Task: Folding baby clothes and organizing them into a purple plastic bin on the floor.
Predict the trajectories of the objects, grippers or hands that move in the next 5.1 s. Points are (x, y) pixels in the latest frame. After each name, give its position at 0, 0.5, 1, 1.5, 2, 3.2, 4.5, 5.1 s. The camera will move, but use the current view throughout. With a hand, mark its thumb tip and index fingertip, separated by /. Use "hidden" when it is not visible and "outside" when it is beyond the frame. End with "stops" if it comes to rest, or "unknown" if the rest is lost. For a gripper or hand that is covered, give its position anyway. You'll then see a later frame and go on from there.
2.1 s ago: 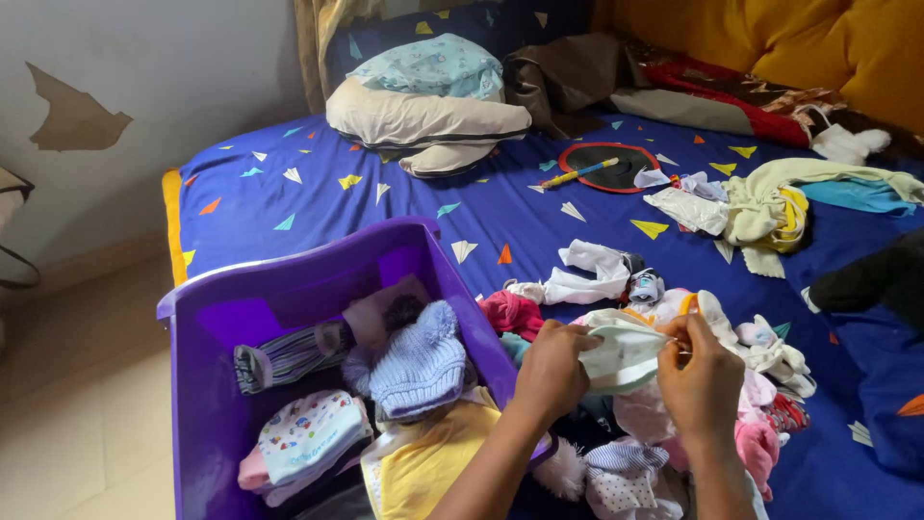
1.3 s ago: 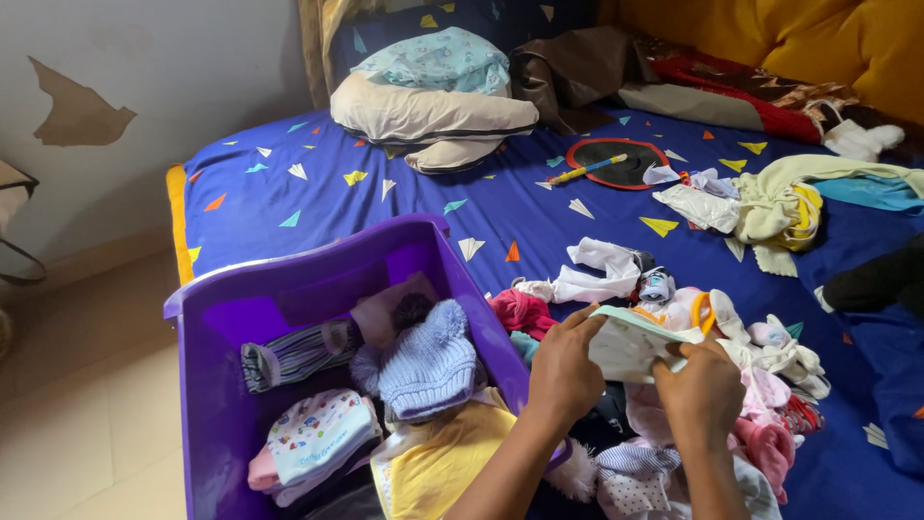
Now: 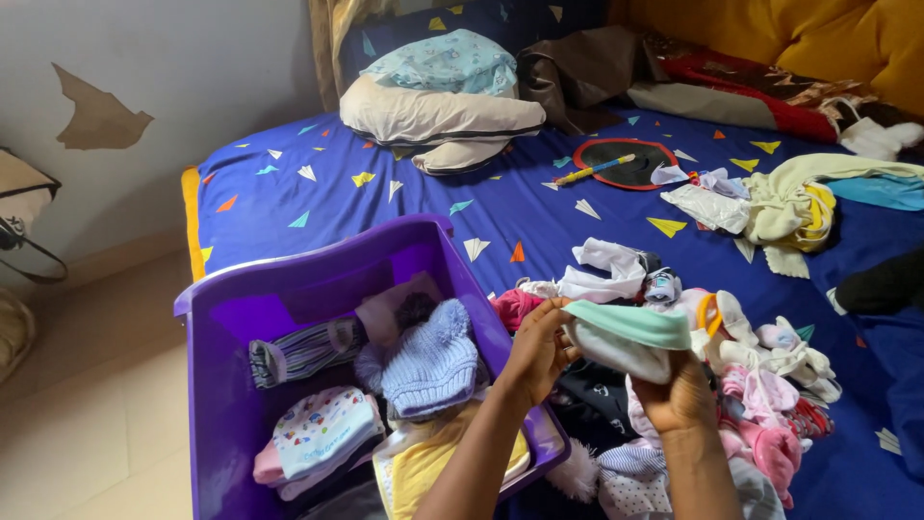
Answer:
white baby hat with mint green brim: (625, 337) (620, 354) (620, 360) (579, 325) (611, 337) (615, 340) (633, 362) (636, 352)
left hand: (568, 313)/(577, 306) (550, 288)/(602, 302) (567, 306)/(599, 313) (526, 289)/(581, 292) (562, 302)/(578, 307) (576, 315)/(590, 299) (596, 345)/(582, 338) (564, 310)/(559, 302)
right hand: (676, 332)/(658, 321) (661, 346)/(615, 322) (678, 364)/(621, 338) (655, 345)/(641, 351) (668, 317)/(660, 317) (678, 309)/(711, 312) (693, 347)/(694, 331) (708, 339)/(701, 322)

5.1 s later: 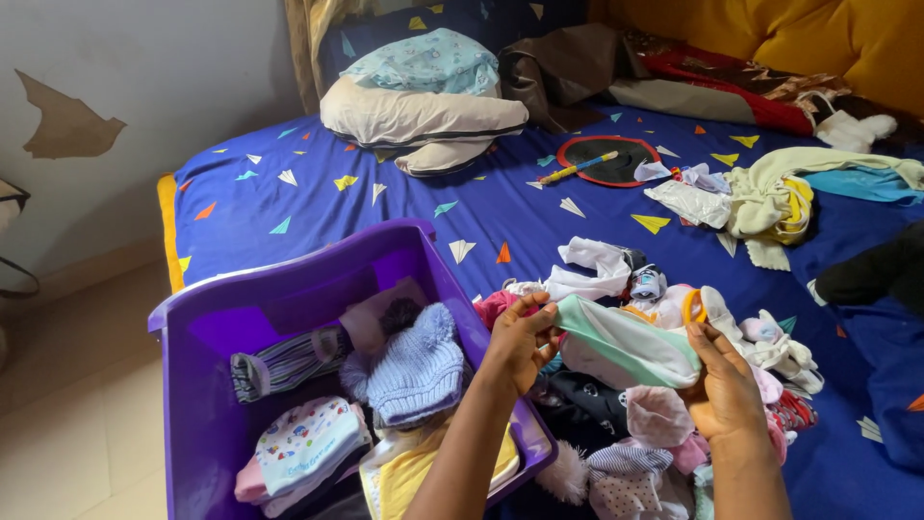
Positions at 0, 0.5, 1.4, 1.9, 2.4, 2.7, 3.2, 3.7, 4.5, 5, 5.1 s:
white baby hat with mint green brim: (625, 347) (626, 350) (630, 345) (605, 332) (588, 338) (594, 346) (410, 324) (307, 376) (294, 408) (303, 408) (302, 407)
left hand: (553, 307)/(548, 298) (581, 332)/(568, 308) (566, 331)/(546, 326) (553, 334)/(566, 301) (571, 334)/(571, 291) (577, 342)/(583, 292) (368, 376)/(388, 287) (281, 396)/(272, 357) (336, 444)/(312, 376) (331, 438)/(318, 381) (330, 447)/(319, 378)
right hand: (695, 331)/(688, 314) (714, 332)/(711, 325) (692, 349)/(701, 341) (673, 352)/(663, 335) (650, 339)/(630, 344) (642, 335)/(609, 342) (453, 292)/(447, 265) (333, 363)/(318, 346) (327, 405)/(318, 373) (328, 420)/(323, 372) (328, 416)/(323, 369)

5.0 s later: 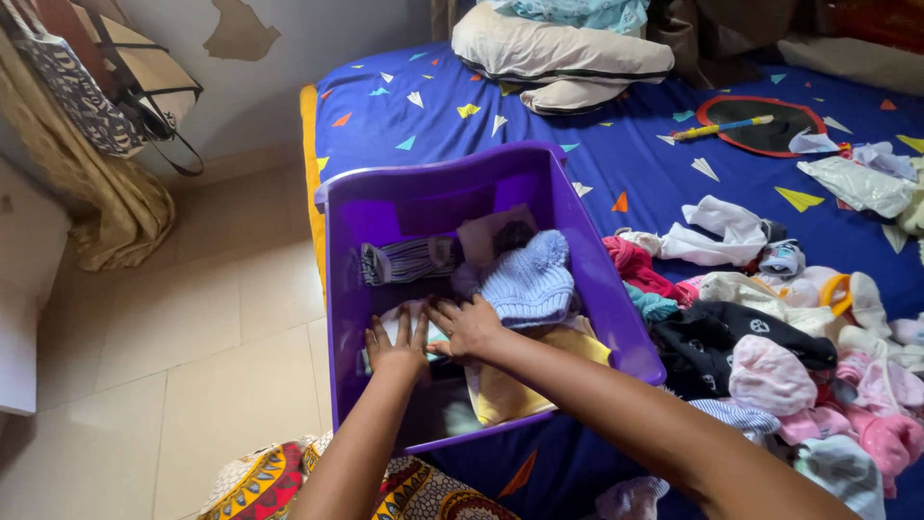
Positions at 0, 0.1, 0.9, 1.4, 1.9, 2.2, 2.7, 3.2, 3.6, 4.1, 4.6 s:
left hand: (429, 366)/(423, 310) (428, 374)/(423, 308) (432, 372)/(412, 295) (503, 305)/(510, 258) (632, 283)/(666, 256) (625, 280)/(653, 252) (596, 259)/(604, 248) (420, 329)/(389, 327) (429, 342)/(391, 336) (422, 333)/(392, 322) (641, 263)/(642, 249)
right hand: (429, 349)/(428, 303) (430, 346)/(429, 301) (434, 333)/(432, 310) (551, 299)/(549, 290) (641, 302)/(643, 285) (622, 310)/(627, 292) (617, 312)/(622, 298) (592, 319)/(593, 314) (587, 320)/(588, 315) (584, 318)/(585, 313) (603, 307)/(606, 301)

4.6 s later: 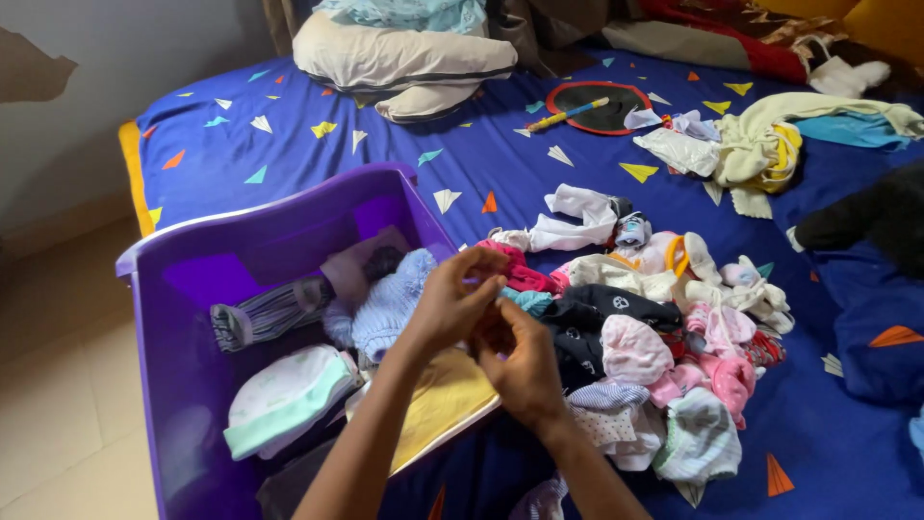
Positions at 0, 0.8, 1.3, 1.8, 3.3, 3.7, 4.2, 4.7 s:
green and blue striped baby hat: (697, 436) (689, 414) (594, 306) (549, 318) (619, 296) (548, 307) (580, 299) (594, 341)
left hand: (502, 280)/(503, 264) (507, 292)/(507, 280) (587, 309)/(572, 302) (574, 289)/(559, 262) (543, 298)/(555, 280) (518, 235)/(530, 243) (519, 270)/(507, 260) (530, 344)/(520, 330)
right hand: (472, 333)/(473, 327) (687, 374)/(686, 355) (638, 228)/(638, 225) (564, 291)/(564, 267) (694, 257)/(609, 237) (616, 300)/(597, 302) (652, 293)/(652, 280) (642, 389)/(635, 353)

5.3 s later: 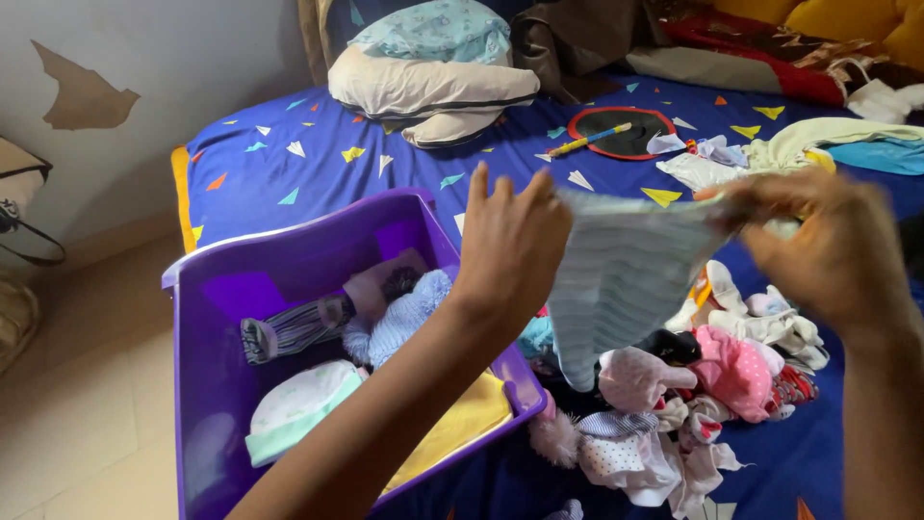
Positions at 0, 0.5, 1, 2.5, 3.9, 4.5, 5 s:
green and blue striped baby hat: (618, 274) (592, 305) (645, 314) (615, 340) (460, 339) (404, 363) (337, 252)
left hand: (535, 239)/(539, 224) (525, 345)/(526, 331) (561, 282)/(564, 254) (572, 340)/(550, 286) (408, 246)/(481, 243) (430, 368)/(421, 347) (328, 249)/(340, 250)
right hand: (712, 236)/(707, 213) (649, 362)/(654, 341) (750, 287)/(779, 257) (694, 311)/(707, 258) (436, 266)/(469, 199) (437, 320)/(426, 312) (390, 223)/(391, 228)

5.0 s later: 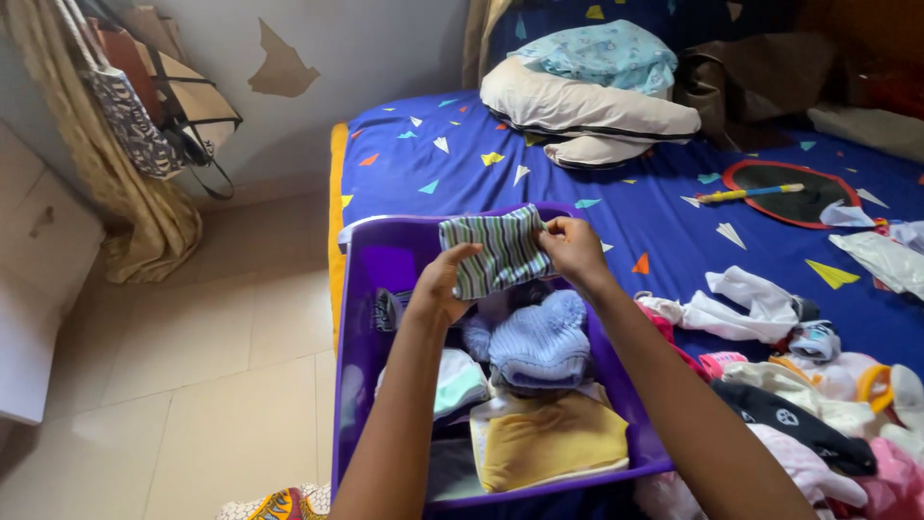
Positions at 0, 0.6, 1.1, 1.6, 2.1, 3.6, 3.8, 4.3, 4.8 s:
green and blue striped baby hat: (495, 251) (502, 242) (518, 279) (519, 278) (516, 285) (514, 298) (514, 298) hidden hidden
navy striped baby socks: (393, 309) (393, 309) (393, 309) (393, 309) (393, 309) (439, 340) (451, 309) (536, 295) (530, 285)
left hand: (476, 245)/(483, 246) (497, 238)/(503, 235) (510, 294)/(482, 274) (525, 301)/(532, 298) (529, 306)/(539, 275) (430, 324)/(429, 314) (460, 296)/(457, 274) (538, 286)/(547, 265) (536, 304)/(553, 281)
right hand: (537, 231)/(535, 237) (531, 314)/(531, 306) (532, 319)/(538, 315) (538, 325)/(548, 319) (531, 325)/(543, 322) (522, 270)/(524, 253) (534, 262)/(534, 252) (537, 352)/(553, 339) (533, 349)/(544, 327)

